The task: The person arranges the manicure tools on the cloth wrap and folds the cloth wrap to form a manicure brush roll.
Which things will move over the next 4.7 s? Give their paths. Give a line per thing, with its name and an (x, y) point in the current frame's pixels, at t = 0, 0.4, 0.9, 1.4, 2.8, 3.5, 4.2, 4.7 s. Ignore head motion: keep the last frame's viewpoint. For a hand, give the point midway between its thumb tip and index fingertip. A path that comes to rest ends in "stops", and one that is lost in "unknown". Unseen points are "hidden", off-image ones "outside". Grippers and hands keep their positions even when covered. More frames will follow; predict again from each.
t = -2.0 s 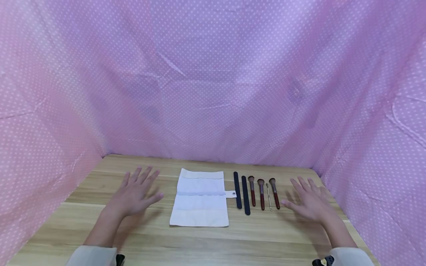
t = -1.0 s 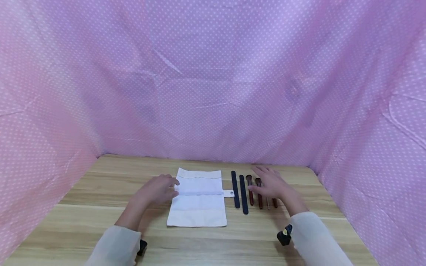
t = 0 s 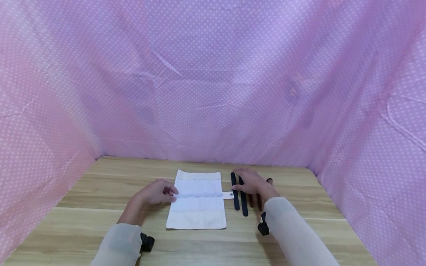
black nail file: (235, 191) (235, 191) (235, 191) (235, 188) (197, 167) (186, 172) (185, 174) (185, 176)
right hand: (231, 180) (230, 178) (227, 178) (228, 176) (202, 148) (190, 155) (189, 159) (188, 159)

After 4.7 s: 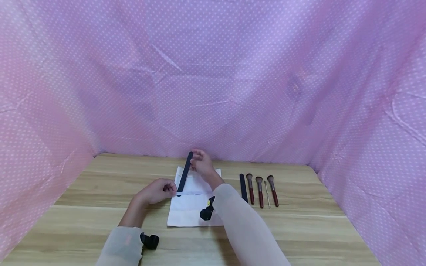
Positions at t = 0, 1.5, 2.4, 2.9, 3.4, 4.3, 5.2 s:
black nail file: (185, 174) (180, 190) (177, 195) stops
right hand: (189, 157) (181, 176) (178, 182) (184, 175) (211, 167) (240, 178) (240, 181)

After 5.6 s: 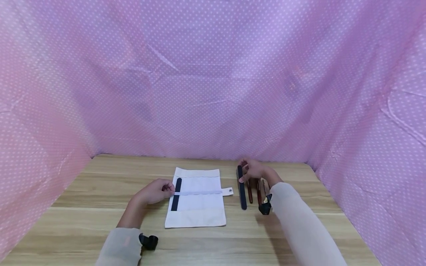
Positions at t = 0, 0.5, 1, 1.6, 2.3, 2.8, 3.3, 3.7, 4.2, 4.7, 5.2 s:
black nail file: (242, 188) (243, 182) (243, 176) (227, 170) (200, 169) (196, 169) (194, 169) (193, 170) (190, 175) (189, 179) (188, 183)
left hand: (170, 195) (170, 195) (171, 190) (181, 193) (180, 197) stops
right hand: (238, 174) (239, 164) (241, 157) (228, 149) (201, 150) (198, 150) (197, 151) (196, 152) (192, 159) (191, 162) (189, 168)

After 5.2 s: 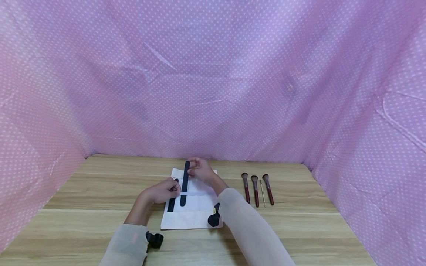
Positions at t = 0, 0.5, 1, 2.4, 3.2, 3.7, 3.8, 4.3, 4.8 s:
black nail file: (185, 183) (185, 187) (184, 193) (183, 199) stops
red-handled brush: (246, 188) (246, 188) (246, 188) (246, 188) (246, 188) (244, 190) (241, 190) (240, 190) (236, 181)
right hand: (186, 168) (185, 172) (184, 179) (186, 183) (239, 176) (237, 182) (234, 183) (232, 184) (227, 176)

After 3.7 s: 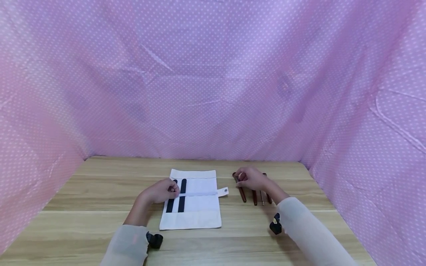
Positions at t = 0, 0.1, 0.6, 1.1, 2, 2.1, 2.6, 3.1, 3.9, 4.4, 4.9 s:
red-handled brush: (240, 188) (238, 188) (236, 188) (232, 178) (205, 166) (202, 166) (195, 172) (194, 176) (192, 183) (193, 188) (193, 187)
left hand: (174, 197) (174, 197) (175, 197) (183, 193) (186, 197) stops
right hand: (235, 182) (232, 182) (230, 183) (225, 175) (200, 161) (198, 161) (193, 163) (192, 169) (189, 176) (190, 180) (189, 177)

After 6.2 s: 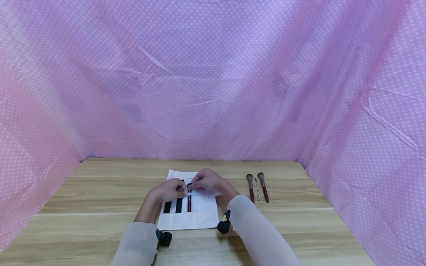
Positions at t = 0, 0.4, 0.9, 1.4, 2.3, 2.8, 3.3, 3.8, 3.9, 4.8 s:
red-handled brush: (251, 190) (251, 190) (251, 190) (251, 189) (241, 190) (239, 190) (233, 179) (221, 170) (218, 168) (200, 172)
left hand: (183, 197) (183, 197) (183, 197) (183, 196) (184, 197) (184, 197) (184, 195) (194, 193) (193, 194) (192, 197)
right hand: (190, 187) (204, 180) (240, 176) (250, 181) (234, 186) (231, 188) (227, 175) (216, 165) (213, 164) (198, 165)

